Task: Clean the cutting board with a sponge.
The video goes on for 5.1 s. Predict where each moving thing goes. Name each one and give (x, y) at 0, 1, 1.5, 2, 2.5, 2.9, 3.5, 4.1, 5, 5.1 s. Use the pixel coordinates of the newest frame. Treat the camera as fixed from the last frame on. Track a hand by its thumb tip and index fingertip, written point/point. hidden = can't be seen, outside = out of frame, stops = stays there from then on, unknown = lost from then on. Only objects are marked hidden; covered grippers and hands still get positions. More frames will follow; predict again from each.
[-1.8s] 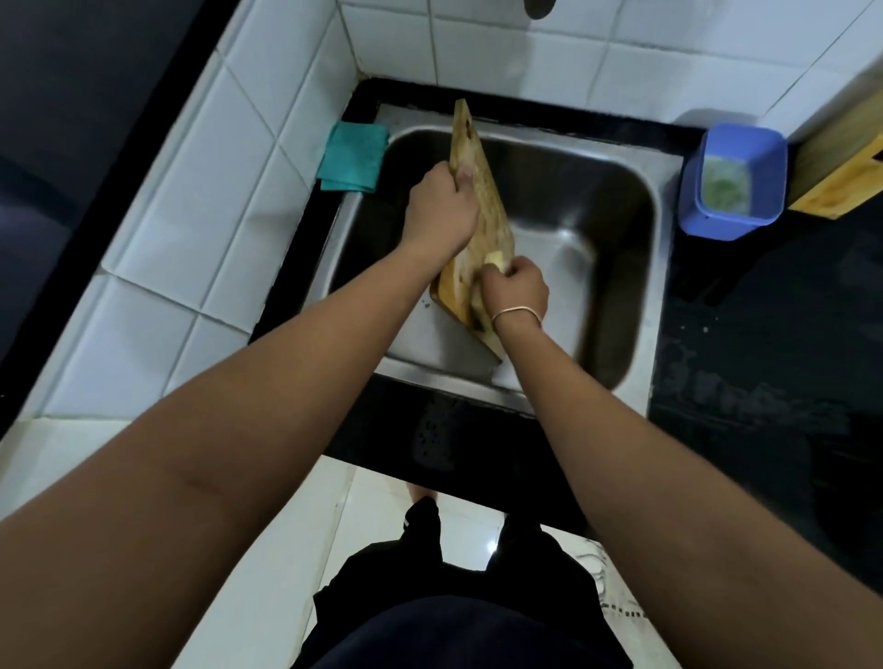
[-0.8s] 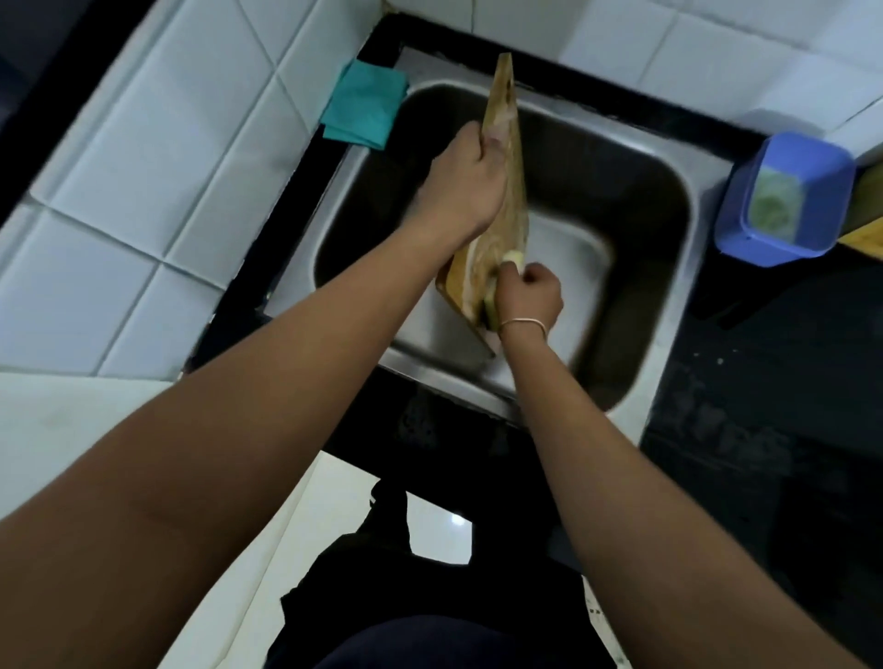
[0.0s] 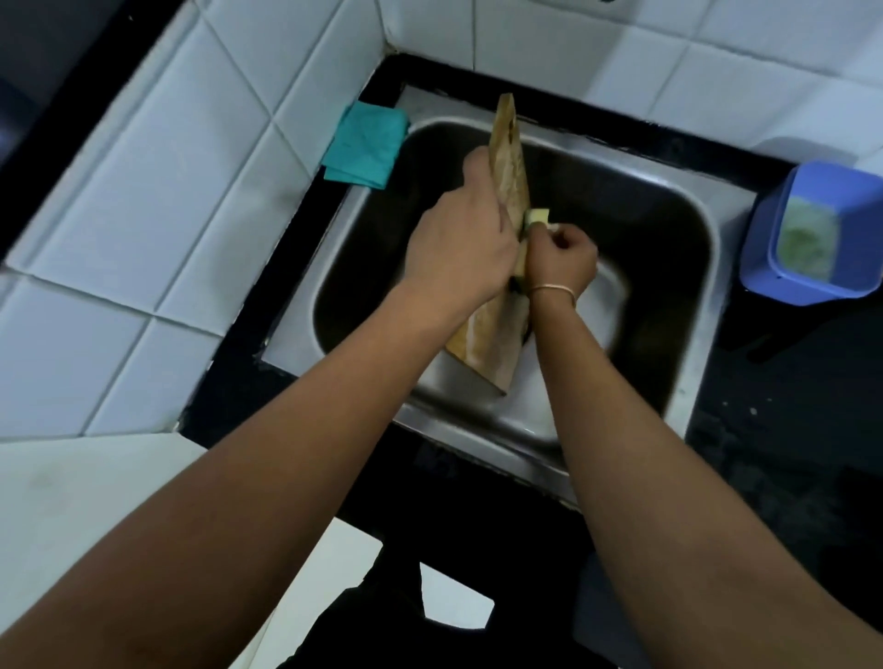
wooden cutting board: (505, 248) (513, 251) (518, 258) (521, 256) (510, 276) (515, 311) (493, 297) (512, 301) (480, 287) (479, 289)
yellow sponge: (530, 241) (516, 373) (518, 315) (508, 316) (620, 295) (722, 259) (516, 278) (544, 267) (522, 180) (520, 242)
left hand: (502, 197)/(488, 147) (515, 194)/(504, 155) (508, 168)/(524, 175) (507, 172)/(517, 187) (527, 217)/(520, 205) (501, 246)/(530, 261) (497, 199)/(501, 184) (538, 200)/(529, 227) (482, 186)/(477, 218) (476, 185)/(475, 218)
right hand: (537, 228)/(534, 247) (515, 342)/(522, 347) (522, 292)/(541, 312) (519, 293)/(531, 306) (642, 264)/(649, 281) (734, 227)/(730, 240) (535, 248)/(538, 257) (540, 261)/(543, 275) (531, 181)/(529, 181) (528, 228)/(527, 229)

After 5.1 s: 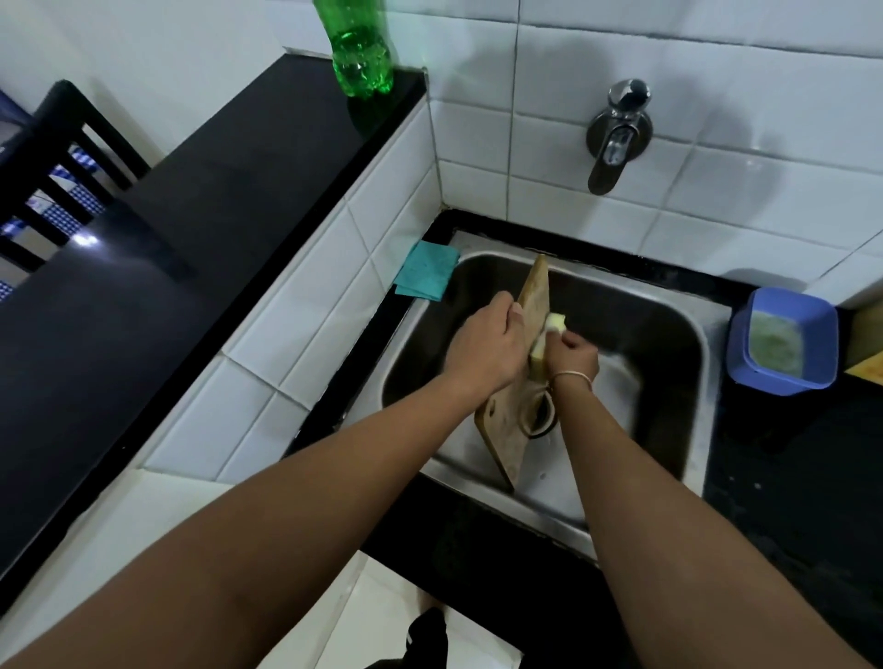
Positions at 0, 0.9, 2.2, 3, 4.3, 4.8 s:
wooden cutting board: (519, 375) (523, 378) (506, 352) (513, 342) (512, 345) (577, 368)
yellow sponge: (545, 342) (530, 383) (515, 401) (522, 432) (519, 402) (681, 361)
left hand: (516, 304)/(515, 325) (520, 291)/(533, 330) (507, 295)/(505, 308) (510, 297)/(506, 299) (512, 294)/(507, 303) (616, 307)/(593, 319)
right hand: (551, 331)/(550, 332) (536, 362)/(545, 374) (519, 382)/(519, 388) (526, 407)/(537, 418) (525, 372)/(525, 379) (695, 342)/(695, 352)

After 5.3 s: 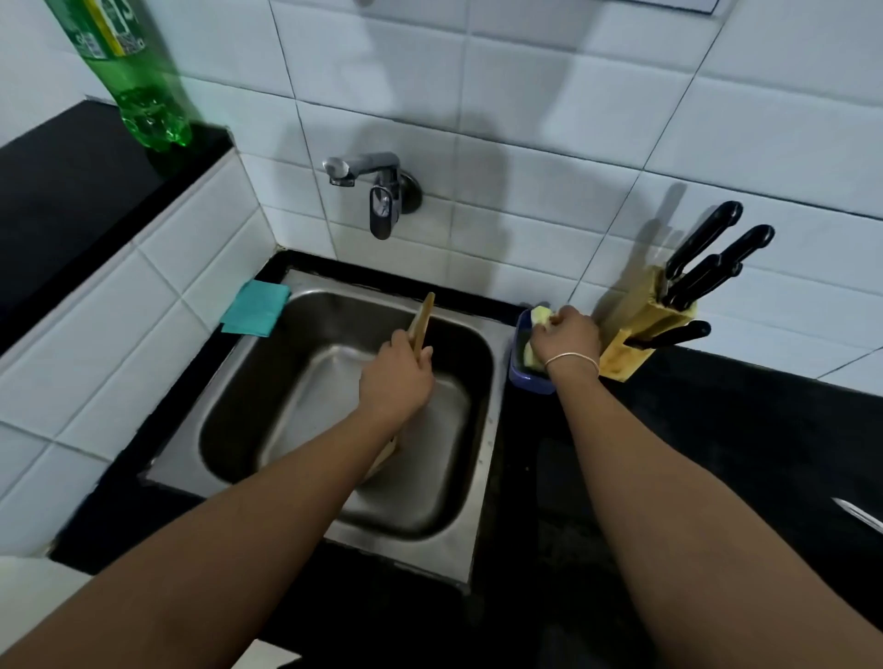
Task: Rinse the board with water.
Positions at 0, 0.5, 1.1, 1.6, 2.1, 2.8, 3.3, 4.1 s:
wooden cutting board: (400, 386) (375, 393) (349, 392) (353, 389) (352, 391) (341, 389) stops
left hand: (426, 345)/(410, 351) (397, 346)/(385, 345) (370, 345)/(363, 337) (349, 329)/(358, 337) (309, 197)/(319, 194) (324, 194)/(332, 192) (323, 192)/(333, 191) (344, 289)/(347, 297)
right hand: (541, 328)/(551, 328) (512, 326)/(513, 316) (400, 334)/(389, 322) (376, 308)/(388, 320) (373, 308)/(383, 317) (357, 303)/(372, 305) (354, 303)/(365, 305) (352, 302)/(359, 311)

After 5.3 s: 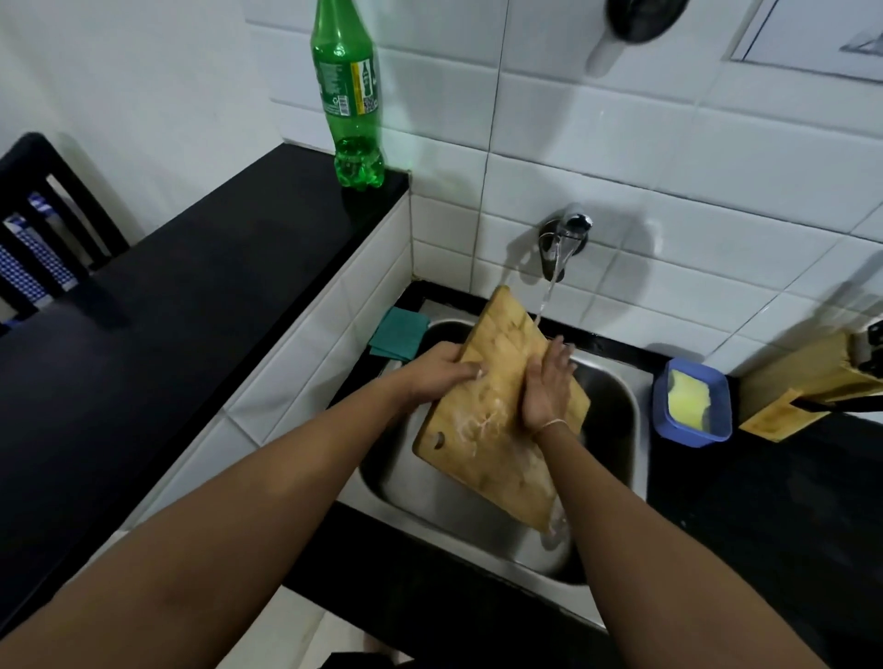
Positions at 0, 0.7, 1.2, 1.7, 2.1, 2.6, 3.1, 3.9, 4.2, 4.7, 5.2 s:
wooden cutting board: (499, 411) (483, 404) (491, 389) (493, 412) (505, 406) (512, 390) (530, 384) (539, 382) (542, 384) (521, 365) (465, 367)
left hand: (484, 368)/(490, 370) (462, 336)/(468, 355) (470, 320)/(476, 343) (499, 349)/(499, 369) (509, 343)/(510, 362) (505, 314)/(502, 342) (511, 310)/(512, 336) (530, 300)/(522, 321) (532, 299)/(540, 321) (478, 304)/(482, 325) (421, 298)/(425, 322)
right hand: (537, 354)/(559, 340) (548, 356)/(565, 353) (552, 372)/(574, 354) (528, 350)/(551, 331) (534, 315)/(554, 292) (557, 326)/(582, 327) (503, 370)/(529, 325) (526, 336)/(541, 328) (524, 331)/(530, 311) (504, 363)/(500, 345) (520, 418)/(524, 407)

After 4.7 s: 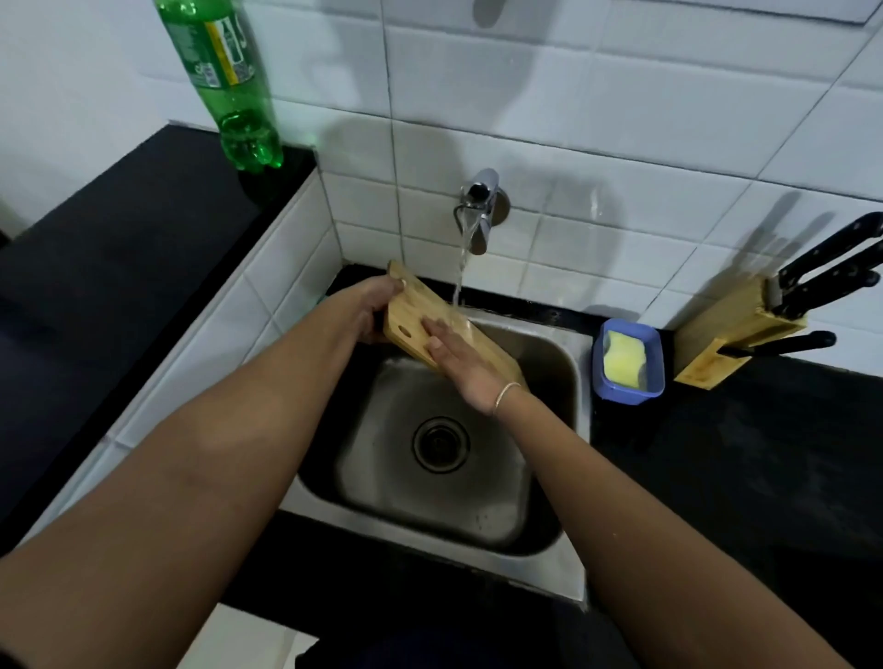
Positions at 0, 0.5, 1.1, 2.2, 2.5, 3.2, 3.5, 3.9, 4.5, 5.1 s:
wooden cutting board: (453, 345) (396, 353) (421, 353) (421, 366) (442, 372) (391, 359) (414, 376) (426, 399) (443, 410) (415, 396)
left hand: (402, 286)/(410, 307) (337, 286)/(348, 311) (383, 279)/(388, 310) (373, 287)/(387, 316) (400, 284)/(410, 313) (347, 313)/(362, 328) (341, 261)/(342, 327) (421, 348)/(418, 344) (431, 352)/(432, 360) (384, 316)/(376, 329)
right hand: (432, 346)/(429, 327) (458, 399)/(465, 385) (450, 362)/(463, 336) (460, 399)/(471, 367) (417, 328)/(435, 304) (409, 389)/(406, 365) (460, 335)/(453, 324) (461, 313)/(452, 298) (449, 316)/(457, 316) (519, 354)/(532, 347)

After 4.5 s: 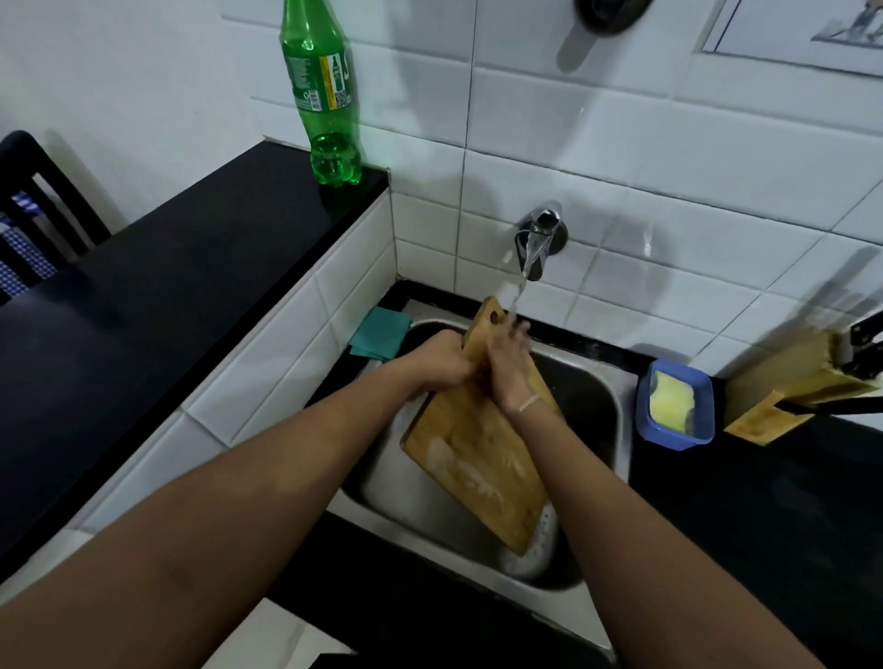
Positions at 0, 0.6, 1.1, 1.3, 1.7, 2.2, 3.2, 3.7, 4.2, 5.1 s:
wooden cutting board: (483, 428) (457, 409) (471, 409) (474, 408) (489, 397) (501, 384) (463, 374) (466, 414) (489, 408) (509, 397)
left hand: (478, 368)/(478, 376) (440, 327)/(431, 339) (456, 294)/(454, 340) (476, 303)/(462, 344) (482, 284)/(476, 317) (481, 287)/(484, 306) (432, 282)/(412, 301) (488, 347)/(466, 349) (513, 316)/(482, 331) (466, 309)/(444, 317)
right hand: (498, 336)/(504, 337) (563, 382)/(576, 378) (453, 330)/(478, 292) (495, 343)/(518, 314) (466, 337)/(492, 296) (467, 313)/(481, 288) (492, 375)/(511, 371) (521, 316)/(516, 328) (561, 319)/(546, 340) (603, 322)/(582, 333)

